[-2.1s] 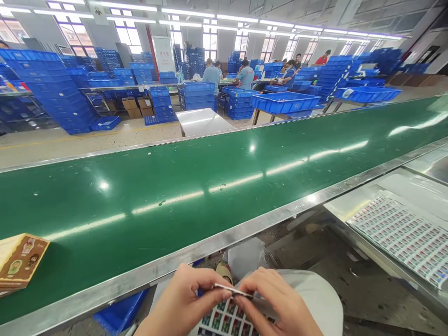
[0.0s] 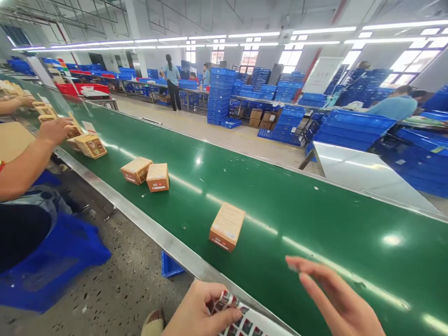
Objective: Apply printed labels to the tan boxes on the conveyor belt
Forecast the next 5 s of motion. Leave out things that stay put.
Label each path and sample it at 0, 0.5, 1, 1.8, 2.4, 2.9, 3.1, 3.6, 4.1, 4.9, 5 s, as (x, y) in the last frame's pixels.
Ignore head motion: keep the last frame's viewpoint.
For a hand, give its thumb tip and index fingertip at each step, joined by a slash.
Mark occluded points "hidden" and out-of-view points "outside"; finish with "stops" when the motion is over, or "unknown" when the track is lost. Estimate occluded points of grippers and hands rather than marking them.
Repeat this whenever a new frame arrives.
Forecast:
white sheet of printed labels: (245, 319) (249, 332) outside outside outside outside outside (224, 323) outside outside outside
tan printed box: (227, 227) (237, 252) (258, 258) (285, 275) hidden hidden hidden hidden hidden hidden hidden
tan printed box: (158, 176) (158, 176) (158, 176) (158, 176) (158, 176) (158, 176) (158, 176) (221, 217) (248, 253) (283, 270) (286, 273)
left hand: (244, 311)/(231, 324) outside outside outside outside outside unknown
right hand: (296, 275)/(290, 273) (248, 253)/(242, 207) (272, 239)/(263, 238) (291, 262)/(293, 274) (338, 330)/(322, 320) (285, 332)/(272, 334) unknown

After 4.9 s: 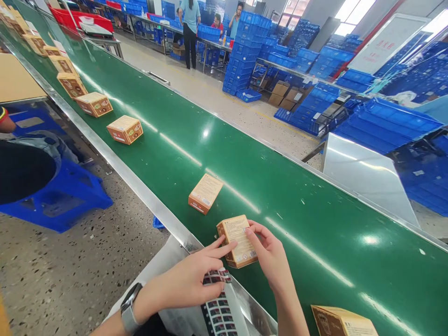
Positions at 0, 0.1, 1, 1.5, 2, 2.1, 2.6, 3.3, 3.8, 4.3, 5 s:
white sheet of printed labels: (221, 306) (222, 309) (240, 307) (227, 288) (229, 304) (232, 310) (237, 316) (228, 289) (182, 244) (194, 257) (203, 271)
tan printed box: (238, 241) (240, 243) (326, 309) (326, 309) (326, 309) (326, 309) (326, 309) (326, 309) hidden hidden hidden
tan printed box: (205, 193) (205, 193) (205, 193) (205, 193) (250, 231) (253, 233) (269, 240) (336, 290) stops
tan printed box: (125, 129) (125, 129) (125, 129) (125, 129) (125, 129) (125, 129) (125, 129) (125, 129) (176, 174) (192, 187) (206, 198)
left hand: (219, 287)/(213, 292) (220, 290)/(217, 296) (242, 278)/(223, 286) (218, 261)/(211, 270) (222, 276)/(221, 284) (223, 280)/(222, 287) (235, 292)/(225, 294) (233, 265)/(213, 269) (182, 200)/(176, 207) (192, 221)/(190, 229) (205, 235)/(201, 243)
right hand: (246, 227)/(244, 233) (249, 229)/(247, 236) (252, 279)/(245, 278) (268, 224)/(260, 222) (266, 227)/(259, 231) (268, 229)/(260, 234) (280, 236)/(288, 241) (239, 257)/(234, 262) (250, 230)/(243, 231) (215, 182)/(213, 187) (211, 184)/(212, 190)

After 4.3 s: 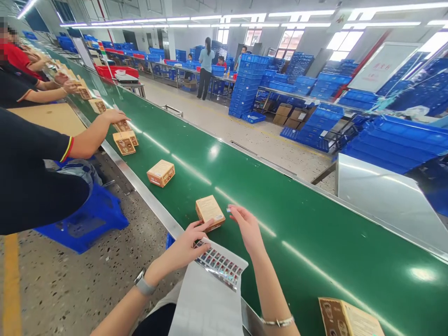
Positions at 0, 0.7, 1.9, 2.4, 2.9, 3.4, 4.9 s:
white sheet of printed labels: (214, 285) (223, 302) (251, 282) (253, 308) (253, 327) (247, 329) (241, 319)
tan printed box: (210, 212) (221, 225) hidden hidden hidden hidden hidden
left hand: (209, 245)/(208, 254) (222, 262)/(220, 269) (238, 247)/(234, 240) (233, 283)/(241, 262) (251, 300)/(251, 307) (253, 306)/(254, 312) (251, 302)/(248, 300)
right hand: (230, 206)/(228, 210) (225, 208)/(226, 214) (274, 288)/(273, 263) (286, 306)/(274, 314) (280, 318)/(268, 317) (273, 315)/(261, 321) (266, 305)/(254, 305)

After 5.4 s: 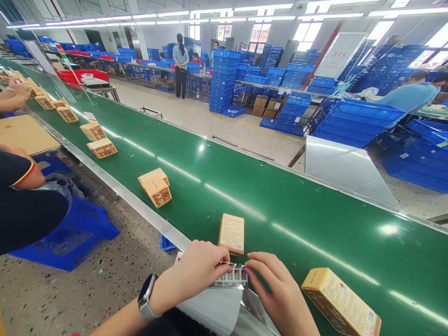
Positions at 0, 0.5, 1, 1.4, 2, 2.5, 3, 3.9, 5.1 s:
white sheet of printed labels: (225, 285) (232, 297) (244, 311) (254, 315) (224, 285) (209, 295) (227, 302) (239, 315) (238, 298)
tan printed box: (232, 233) (245, 241) (256, 250) (267, 258) (296, 278) stops
tan printed box: (155, 189) (155, 189) (155, 189) (155, 189) (155, 189) (199, 223) (236, 251) (257, 259) (332, 308)
left hand: (228, 267)/(225, 273) (230, 289)/(225, 291) (242, 298)/(240, 303) (252, 306)/(251, 307) (230, 275)/(229, 274) (203, 292)/(205, 293) (225, 301)/(224, 296) (236, 316)/(234, 314) (238, 291)/(236, 290)
right hand: (251, 268)/(243, 267) (260, 237)/(256, 238) (267, 243)/(266, 249) (291, 252)/(299, 252) (239, 269)/(235, 272) (206, 233)/(226, 203) (253, 227)/(257, 218) (270, 257)/(267, 264) (253, 284)/(244, 281)

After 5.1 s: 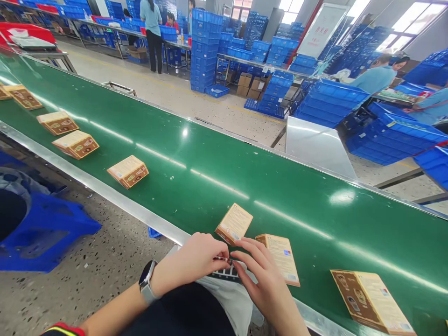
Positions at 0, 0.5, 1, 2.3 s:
tan printed box: (234, 224) (246, 231) (249, 232) (287, 251)
left hand: (225, 266)/(224, 266) (210, 261)/(216, 265) (225, 273)/(230, 281) (224, 262)/(225, 259)
right hand: (239, 259)/(230, 257) (259, 243)/(260, 237) (264, 225)/(260, 228) (242, 254)/(236, 245)

